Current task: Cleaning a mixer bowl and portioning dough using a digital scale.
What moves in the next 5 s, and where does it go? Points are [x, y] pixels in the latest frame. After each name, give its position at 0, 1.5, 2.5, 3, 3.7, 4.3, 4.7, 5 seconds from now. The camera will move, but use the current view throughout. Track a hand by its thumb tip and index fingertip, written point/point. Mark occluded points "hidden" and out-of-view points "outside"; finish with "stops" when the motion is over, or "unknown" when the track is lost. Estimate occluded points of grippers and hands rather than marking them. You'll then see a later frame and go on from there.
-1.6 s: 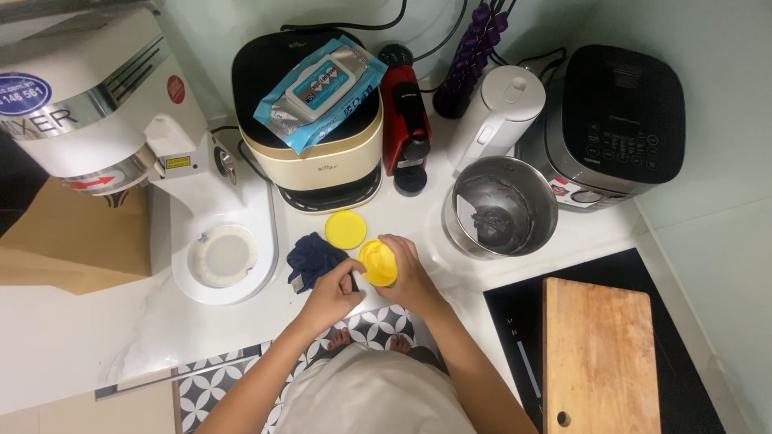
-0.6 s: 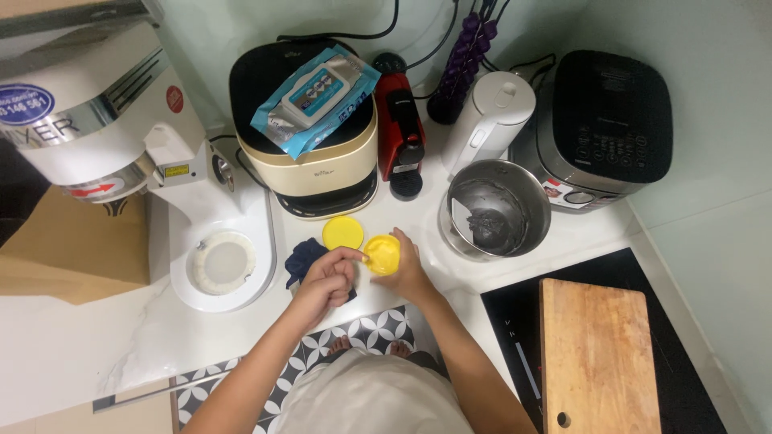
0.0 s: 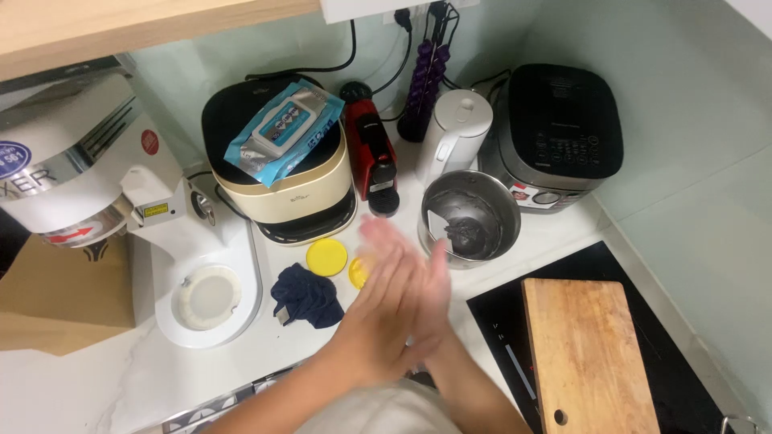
steel mixer bowl: [470, 219] [464, 221] [445, 260] [439, 267] [437, 271] [439, 255] [433, 266] [435, 269]
white dough scraper: [438, 228] [438, 228] [428, 221] [376, 291] [407, 313] [427, 293] [441, 310] [450, 278]
dark gray dough: [466, 235] [464, 239] [445, 276] [446, 278] [443, 280] [449, 261] [431, 258] [420, 259]
right hand: [446, 237]/[383, 220] [499, 240]/[509, 232] [487, 251]/[486, 226] [476, 249]/[472, 228] [449, 234]/[447, 225] [478, 246]/[481, 244] [458, 235]/[455, 227] [462, 238]/[457, 231]

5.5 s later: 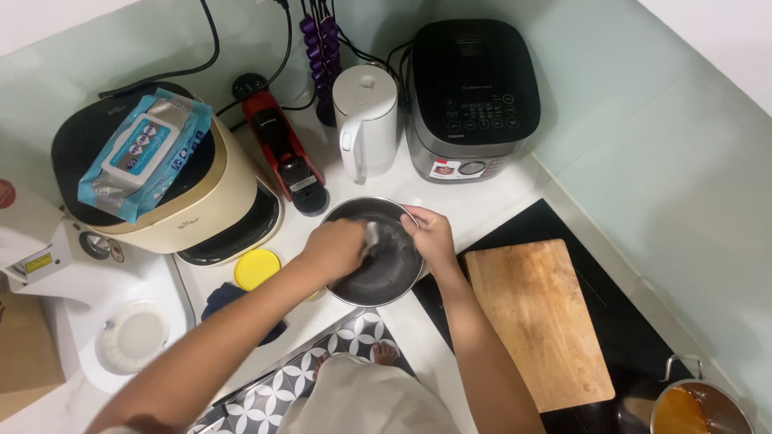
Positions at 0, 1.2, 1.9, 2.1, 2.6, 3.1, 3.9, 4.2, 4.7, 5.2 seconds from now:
steel mixer bowl: [373, 251] [361, 255] [364, 250] [366, 248] [349, 218] stops
white dough scraper: [370, 236] hidden [364, 268] [362, 261] [355, 239] stops
dark gray dough: [381, 250] [380, 249] [376, 237] [378, 248] [362, 225] stops
kitchen drawer: hidden hidden hidden hidden hidden [418, 382] [402, 429] stops
left hand: [364, 248]/[363, 244] [355, 251]/[353, 246] [348, 250]/[351, 249] [360, 220]/[355, 210] [256, 275]/[278, 273] [292, 370]/[313, 377] [332, 406]/[337, 408] [340, 412]/[341, 415] [356, 431]/[354, 433] [360, 409]/[358, 415]
right hand: [402, 215]/[398, 205] [397, 219]/[390, 201] [399, 216]/[393, 200] [400, 217]/[395, 200] [340, 345]/[345, 343] [372, 365]/[402, 350] [419, 426]/outside outside outside outside

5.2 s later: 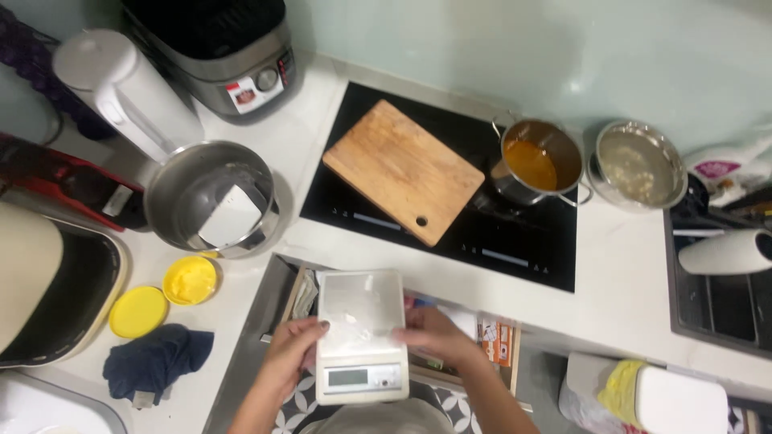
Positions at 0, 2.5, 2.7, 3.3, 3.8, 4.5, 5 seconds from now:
left hand: [327, 325]/[332, 334] outside unknown
right hand: [398, 328]/[397, 325] [80, 246]/[59, 236] unknown

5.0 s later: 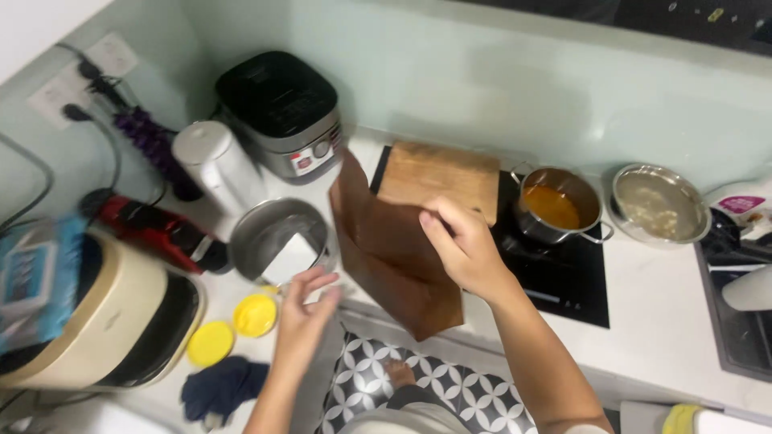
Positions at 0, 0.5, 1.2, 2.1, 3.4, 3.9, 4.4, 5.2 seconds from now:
steel mixer bowl: [280, 244] [280, 244] [280, 244] [280, 244] [280, 244] [280, 244] [273, 222] [267, 226]
white dough scraper: [289, 259] [289, 259] [289, 259] [289, 259] [289, 259] [280, 235] [271, 208] [223, 246]
brown baking mat: [392, 259] [455, 169] [440, 176] [436, 178] [429, 168] stops
left hand: [329, 289]/[321, 269] [404, 210]/[402, 211] [379, 178]/[369, 192] [371, 202]/[368, 201] [349, 244]/[348, 242] [280, 258]/[274, 246] [260, 218]/[261, 205] [214, 244]/[209, 254]
right hand: [423, 216]/[422, 216] [538, 95]/[528, 86] [482, 220]/[485, 224] [485, 232]/[493, 227] [466, 245]/[467, 247] [402, 208]/[402, 208] [310, 214]/[307, 191] [283, 260]/[281, 244]

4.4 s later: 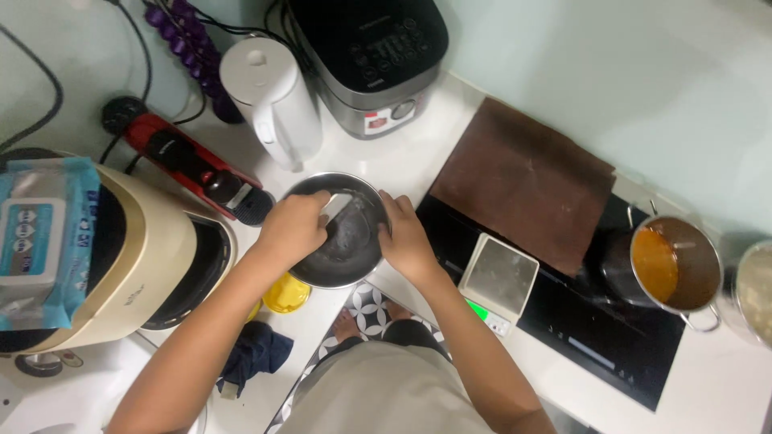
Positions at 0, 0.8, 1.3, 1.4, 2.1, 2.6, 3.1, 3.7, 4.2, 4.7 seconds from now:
steel mixer bowl: [337, 230] [327, 232] [327, 232] [326, 232] [336, 224] [331, 223] [324, 217] stops
white dough scraper: [335, 207] [249, 236] [150, 346] [209, 373] stops
dark gray dough: [347, 233] [338, 232] [324, 232] [324, 232] [336, 224] [312, 191] [414, 194] [389, 188] [410, 222] [418, 227]
left hand: [322, 221]/[325, 203] [262, 240]/[254, 247] [216, 325]/[177, 326] [267, 283]/[248, 269] [346, 221]/[346, 218] [318, 184]/[320, 161] [422, 147]/[429, 156] [364, 159]/[352, 147] [410, 178]/[403, 193] [368, 191]/[387, 192]
right hand: [381, 226]/[382, 194] [326, 240]/[326, 219] [326, 233]/[310, 197] [338, 194]/[332, 173] [376, 194]/[352, 163] [375, 194]/[351, 155] [467, 150]/[385, 148] [429, 180]/[414, 146] [448, 173]/[398, 183] [476, 181]/[454, 207]

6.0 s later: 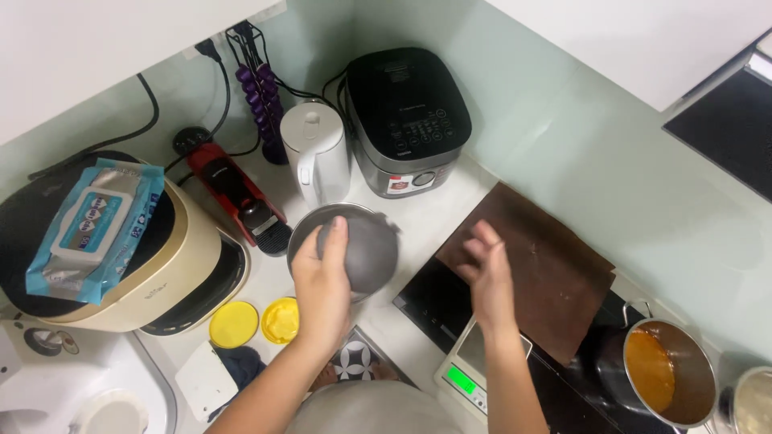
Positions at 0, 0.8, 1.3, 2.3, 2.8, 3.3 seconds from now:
steel mixer bowl: [335, 251] [335, 251] [413, 259] [393, 268] [383, 265] [373, 257]
dark gray dough: [362, 250] [309, 296] [324, 271] stops
left hand: [349, 228]/[364, 233] [322, 311]/[302, 276] [325, 266]/[298, 251] [384, 251]/[386, 237] [375, 256]/[379, 258] [371, 250]/[374, 244]
right hand: [506, 245]/[469, 222] [376, 255]/[381, 231] [459, 275]/[465, 243] [446, 273]/[444, 245] [419, 242]/[412, 230] [409, 231]/[408, 225]

